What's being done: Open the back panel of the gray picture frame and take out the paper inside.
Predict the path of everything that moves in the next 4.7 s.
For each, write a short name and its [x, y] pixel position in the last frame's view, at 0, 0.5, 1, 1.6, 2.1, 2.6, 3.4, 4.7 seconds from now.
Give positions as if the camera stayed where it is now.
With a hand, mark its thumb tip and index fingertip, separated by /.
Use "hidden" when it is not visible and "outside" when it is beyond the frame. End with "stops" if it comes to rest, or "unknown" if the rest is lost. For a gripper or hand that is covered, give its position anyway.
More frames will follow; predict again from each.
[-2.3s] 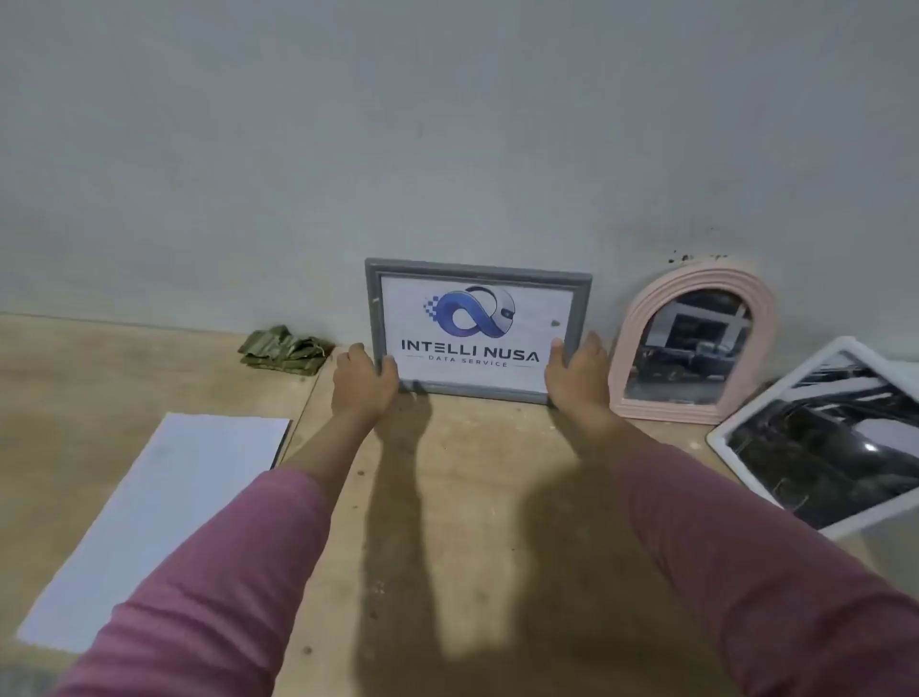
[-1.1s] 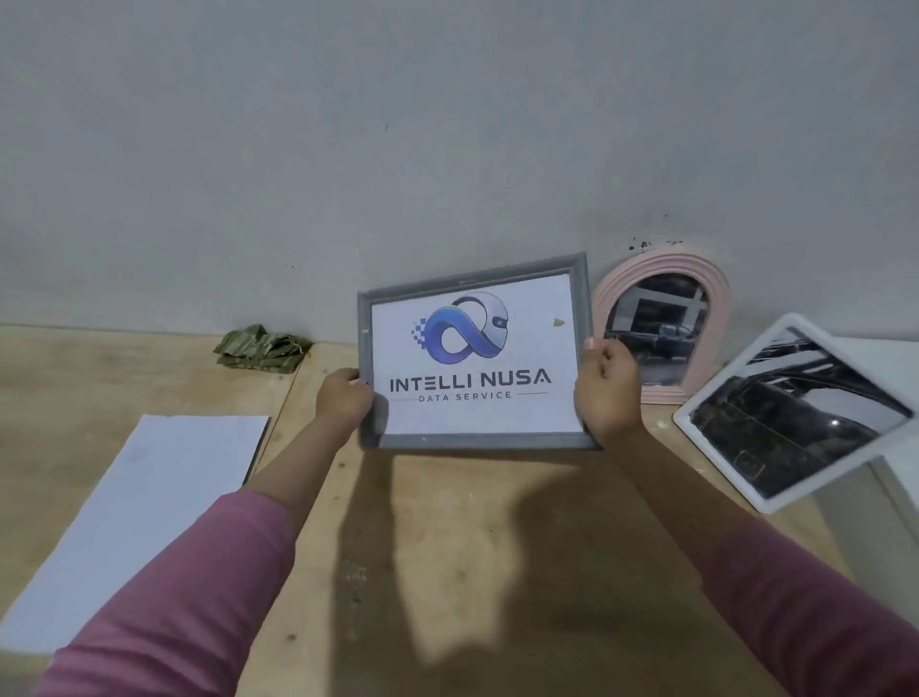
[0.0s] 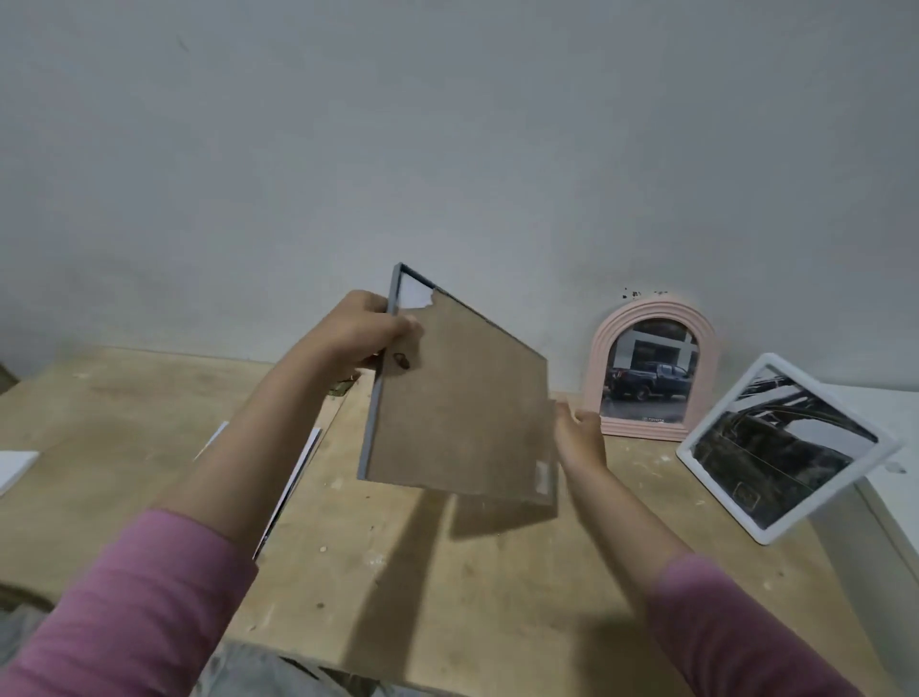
gray picture frame: [459, 400] [475, 468] [476, 517] [465, 522] [464, 522] [465, 527] stops
brown cardboard back panel: [462, 402] [476, 468] [478, 520] [470, 526] stops
left hand: [417, 325]/[411, 332] [380, 440]/[377, 436] [405, 507]/[390, 478] [406, 484]/[399, 479] [396, 486]/[388, 484] [385, 480]/[385, 487] [385, 479]/[388, 481] [394, 482]/[394, 483]
right hand: [561, 396]/[567, 414] [584, 463]/[577, 462] [586, 522]/[580, 529] [578, 535]/[577, 541] [577, 535]/[577, 543] [578, 536]/[575, 544] [580, 535]/[579, 542] [566, 538]/[583, 526]

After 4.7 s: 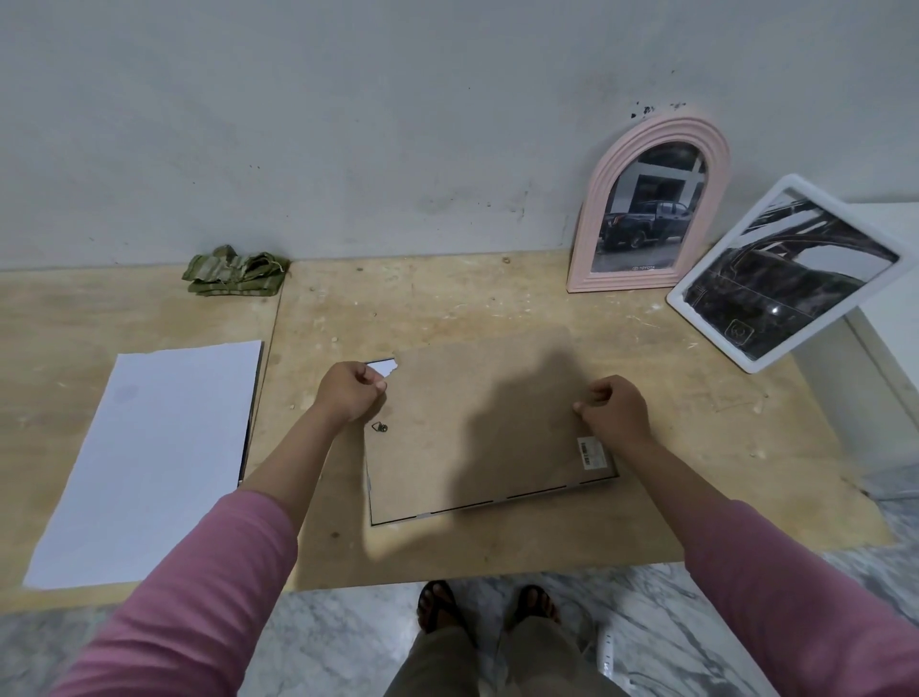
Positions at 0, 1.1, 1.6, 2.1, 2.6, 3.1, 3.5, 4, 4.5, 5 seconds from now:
gray picture frame: [484, 427] [453, 429] stops
brown cardboard back panel: [484, 421] [488, 408] [475, 396] [643, 426] [692, 458] [699, 464] [731, 459] stops
white paper with blue logo: hidden [479, 462] [479, 462] [479, 462] [479, 462] [479, 462] [479, 462] [454, 427] [443, 432] [444, 431]
left hand: [377, 386]/[379, 389] [367, 413]/[369, 416] [359, 386]/[354, 381] [537, 437]/[545, 431] [627, 470]/[624, 466] [657, 499]/[618, 458] [485, 478]/[453, 446] [397, 420]/[361, 373] [400, 430]/[365, 358] [401, 431]/[361, 365]
right hand: [577, 407]/[591, 391] [594, 400]/[596, 387] [586, 396]/[587, 385] [776, 445]/[778, 438] [809, 481]/[816, 469] [760, 477]/[787, 434] [617, 454]/[613, 417] [509, 408]/[537, 363] [512, 415]/[536, 370] [511, 415]/[533, 365]

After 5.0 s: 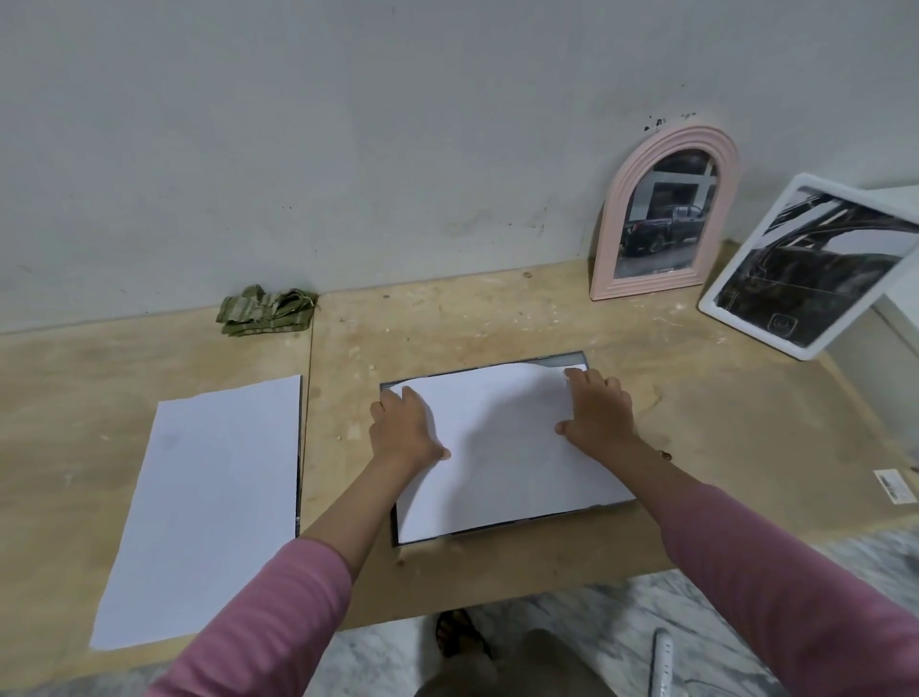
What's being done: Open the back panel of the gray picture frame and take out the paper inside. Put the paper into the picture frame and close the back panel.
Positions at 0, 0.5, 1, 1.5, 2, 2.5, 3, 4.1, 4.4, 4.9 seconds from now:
white paper with blue logo: [501, 447] [508, 441] [448, 398] [158, 497] [34, 527] [43, 535] stops
white-backed paper with dark logo print: [208, 506] [208, 506] [208, 506] [208, 506] [208, 506] [208, 506] [208, 506] [224, 509] [214, 488] [306, 421]
left hand: [451, 452]/[403, 390] [448, 443]/[384, 387] [327, 403]/[330, 424] [25, 594]/[43, 593] outside outside [203, 473]/[173, 449] [258, 561]/[196, 635] [243, 561]/[183, 662] [240, 514]/[231, 505]
right hand: [556, 425]/[571, 374] [572, 402]/[586, 393] [505, 302]/[508, 312] [222, 395]/[220, 380] [87, 407]/[75, 408] [82, 439]/[88, 409] [241, 403]/[251, 368] [281, 401]/[272, 393] [270, 382]/[268, 376] [415, 372]/[405, 358]

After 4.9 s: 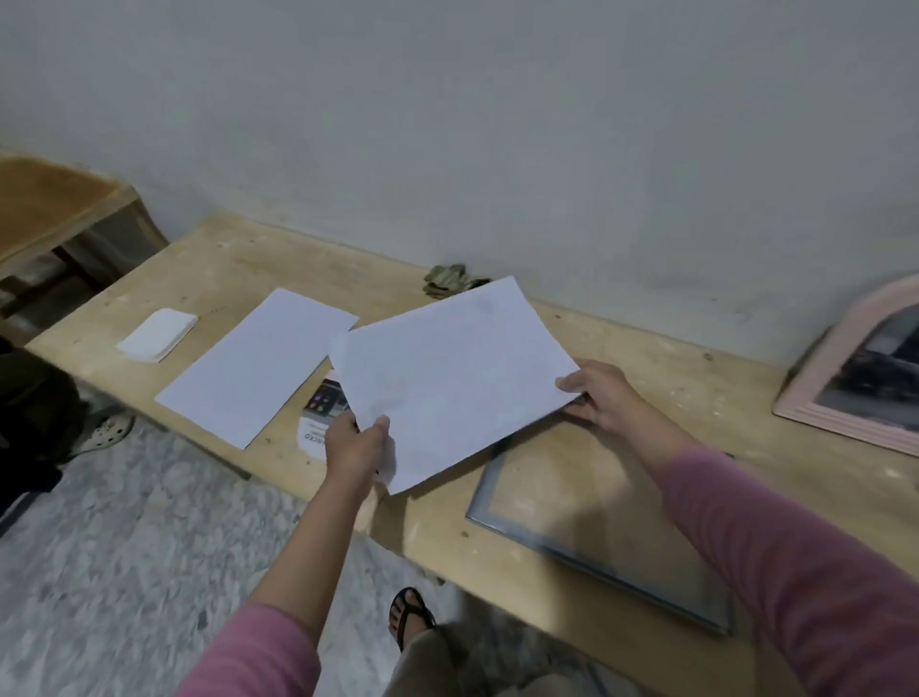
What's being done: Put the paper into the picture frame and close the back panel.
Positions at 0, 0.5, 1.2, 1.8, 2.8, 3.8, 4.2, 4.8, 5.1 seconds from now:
brown cardboard back panel: [783, 668] [783, 668] [783, 668] [783, 668] outside outside [788, 576] [660, 502] [656, 501]
white-backed paper with dark logo print: [452, 381] [623, 486] [607, 494] [608, 491] [590, 493] [590, 493] [590, 493] hidden hidden
left hand: [382, 418]/[379, 409] [512, 461]/[509, 417] [515, 488]/[511, 468] [566, 500]/[552, 445] [781, 592]/[754, 579] [754, 568]/[741, 546] [570, 472]/[557, 467] [520, 468]/[516, 444] [509, 476]/[511, 461]
right hand: [557, 387]/[553, 372] [726, 504]/[739, 523] [696, 585]/[711, 562] [661, 529]/[687, 490] outside outside [779, 551]/[804, 558] [702, 541]/[740, 541] [699, 540]/[729, 543]

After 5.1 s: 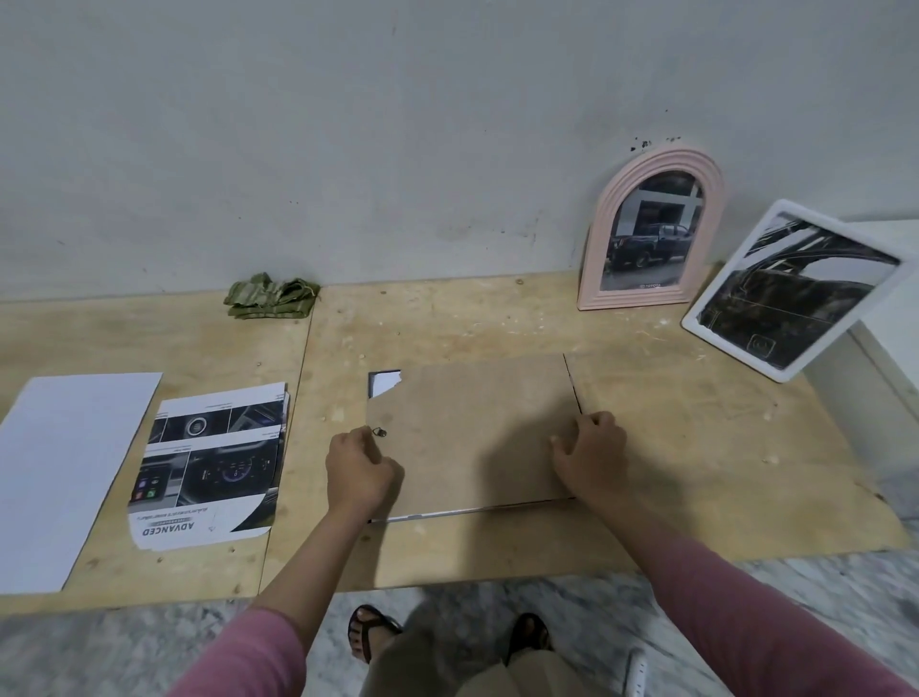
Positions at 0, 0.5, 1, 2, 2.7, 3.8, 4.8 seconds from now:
brown cardboard back panel: [474, 434] [482, 434] [487, 436] [485, 435] [489, 433] [494, 430] [497, 431]
left hand: [385, 463]/[383, 449] [399, 481]/[373, 462] [407, 500]/[379, 445] [392, 549]/[399, 508] [388, 459]/[374, 467] [448, 470]/[419, 408] [479, 465]/[458, 379]
right hand: [555, 437]/[577, 427] [568, 450]/[579, 430] [568, 476]/[586, 424] [543, 513]/[542, 499] [552, 424]/[574, 403] [549, 424]/[563, 394] [554, 423]/[563, 391]

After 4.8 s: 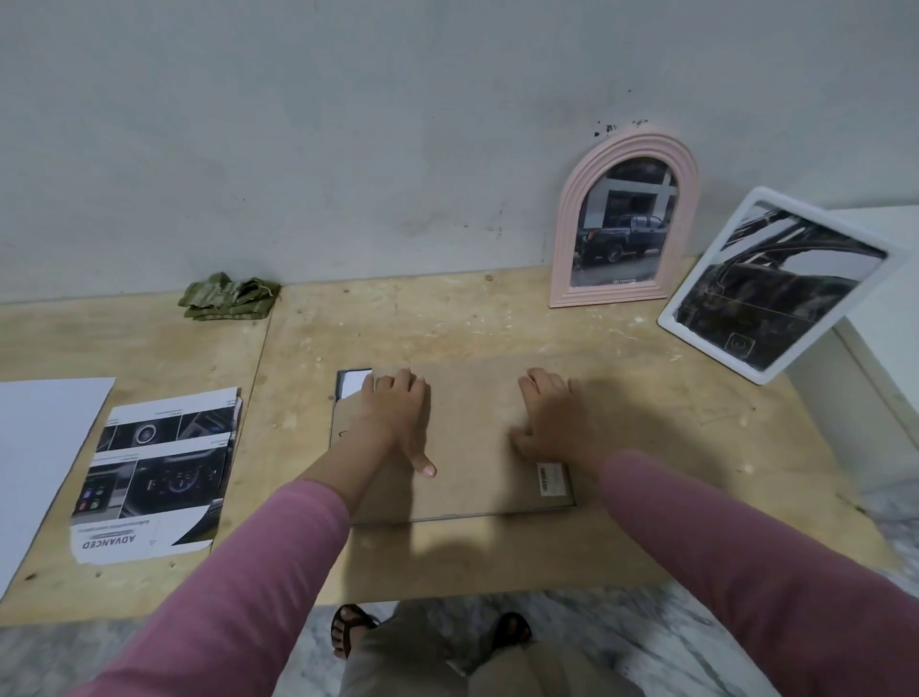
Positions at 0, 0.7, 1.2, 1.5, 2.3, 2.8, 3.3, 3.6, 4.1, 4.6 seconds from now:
gray picture frame: [451, 441] [434, 453] [436, 448] [435, 447] [440, 422] [444, 425] [444, 401] [458, 369] [537, 307] [521, 320]
brown cardboard back panel: [451, 438] [434, 451] [436, 446] [434, 446] [439, 423] [443, 427] [443, 404] [457, 372] hidden hidden
left hand: [433, 475]/[417, 382] [440, 391]/[416, 365] [412, 363]/[395, 381] [409, 369]/[399, 379] [354, 388]/[296, 380] [335, 453]/[326, 461] [348, 406]/[344, 406] [384, 345]/[381, 340] [421, 288]/[431, 312] [410, 384]/[429, 376]
right hand: [515, 429]/[529, 394] [512, 367]/[521, 372] [514, 340]/[518, 363] [524, 354]/[523, 360] [546, 404]/[549, 411] [551, 406]/[545, 407] [448, 472]/[466, 416] [415, 430]/[438, 388] [533, 290]/[536, 263] [645, 320]/[604, 309]

